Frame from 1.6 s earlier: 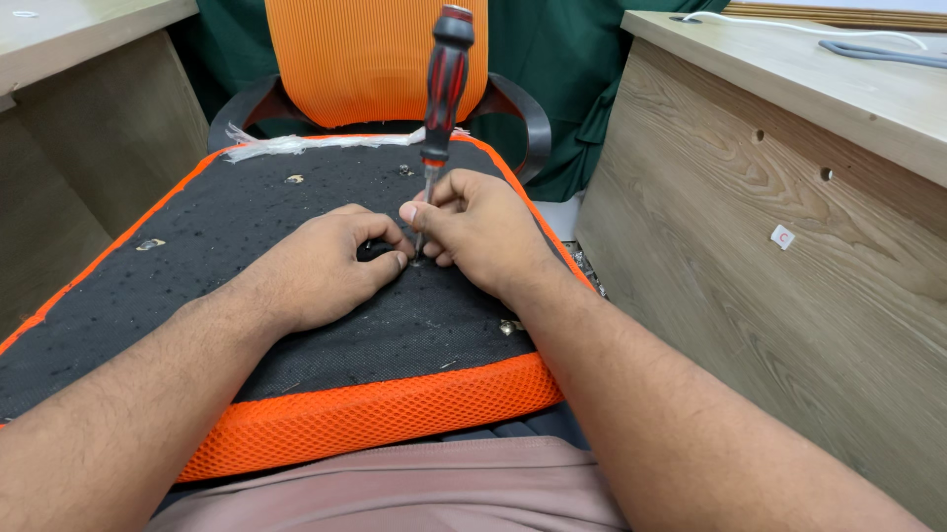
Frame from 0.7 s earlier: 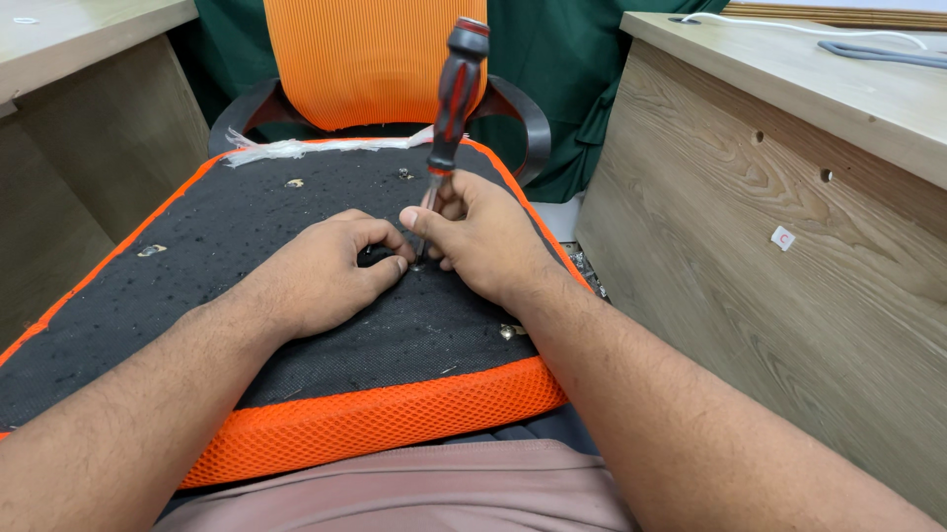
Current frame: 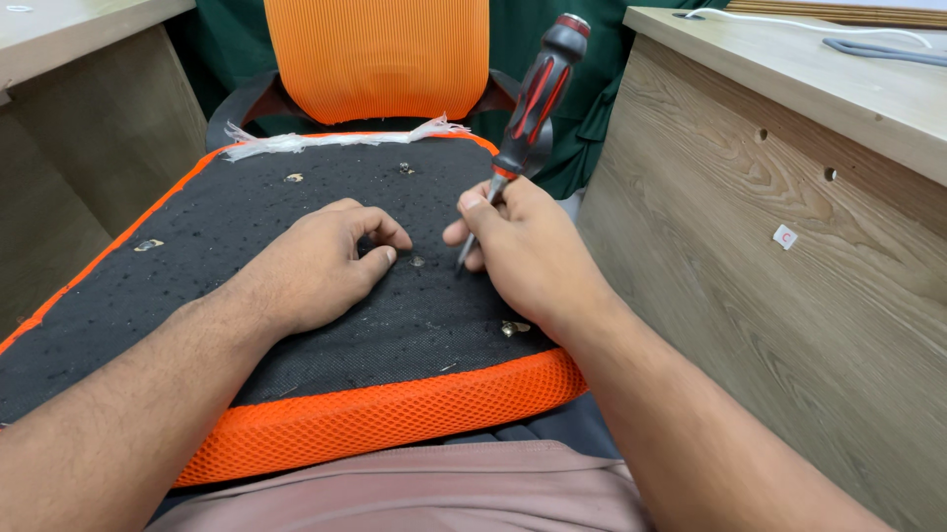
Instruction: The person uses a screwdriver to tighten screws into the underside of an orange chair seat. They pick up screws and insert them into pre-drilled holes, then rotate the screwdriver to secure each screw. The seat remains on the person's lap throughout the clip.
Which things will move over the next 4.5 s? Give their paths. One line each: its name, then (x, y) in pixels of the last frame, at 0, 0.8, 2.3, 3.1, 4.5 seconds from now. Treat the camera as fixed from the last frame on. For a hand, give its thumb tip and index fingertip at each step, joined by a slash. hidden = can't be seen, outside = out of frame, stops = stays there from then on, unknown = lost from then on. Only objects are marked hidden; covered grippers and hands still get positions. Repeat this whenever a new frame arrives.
red and black screwdriver: (516, 148) (482, 136) (426, 145) (427, 151) (432, 146)
orange chair seat with black underside: (289, 287) (273, 260) stops
left hand: (394, 255)/(398, 255) (412, 280)/(389, 235) (442, 286)/(432, 287) (467, 292)/(461, 283) (460, 292)/(438, 301)
right hand: (470, 195)/(467, 209) (432, 163)/(421, 189) (412, 202)/(413, 211) (451, 144)/(404, 164) (409, 194)/(420, 230)

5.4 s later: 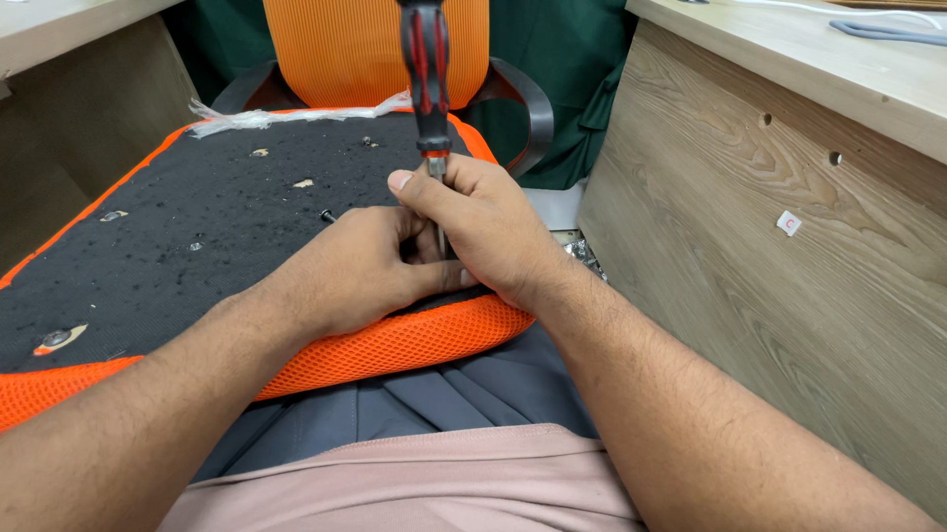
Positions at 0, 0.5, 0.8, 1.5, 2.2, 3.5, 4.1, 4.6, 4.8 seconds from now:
red and black screwdriver: (432, 126) (445, 128) (439, 126) (470, 129) (476, 133) (381, 132) (397, 131) (393, 132) (413, 132)
left hand: (456, 279)/(417, 283) (460, 289)/(435, 279) (466, 284)/(430, 277) (465, 286)/(416, 288) (462, 272)/(419, 283) (454, 262)/(444, 265) (453, 267)/(452, 269) (451, 261)/(446, 264) (453, 259)/(460, 257)
right hand: (402, 176)/(413, 216) (406, 173)/(417, 210) (404, 175)/(415, 210) (414, 164)/(430, 209) (412, 164)/(429, 217) (400, 211)/(398, 212) (410, 211)/(396, 206) (409, 215)/(393, 209) (416, 210)/(397, 202)

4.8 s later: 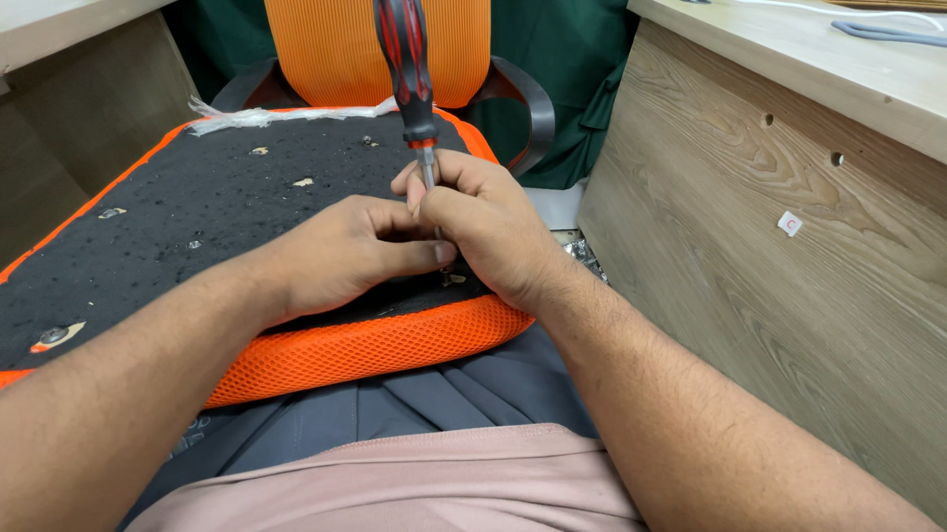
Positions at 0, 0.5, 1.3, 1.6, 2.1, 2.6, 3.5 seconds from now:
red and black screwdriver: (419, 126) (431, 120) (463, 117) (483, 113) (432, 147) (437, 151) (427, 154)
left hand: (457, 254)/(464, 253) (446, 245)/(456, 248) (462, 272)/(466, 266) (462, 278)/(464, 265) (472, 279)/(462, 280) (465, 283)/(430, 288) (452, 278)/(454, 276)
right hand: (421, 205)/(402, 197) (428, 203)/(411, 196) (422, 193)/(413, 195) (452, 171)/(442, 167) (430, 178)/(438, 208) (434, 180)/(438, 203) (429, 184)/(431, 200)

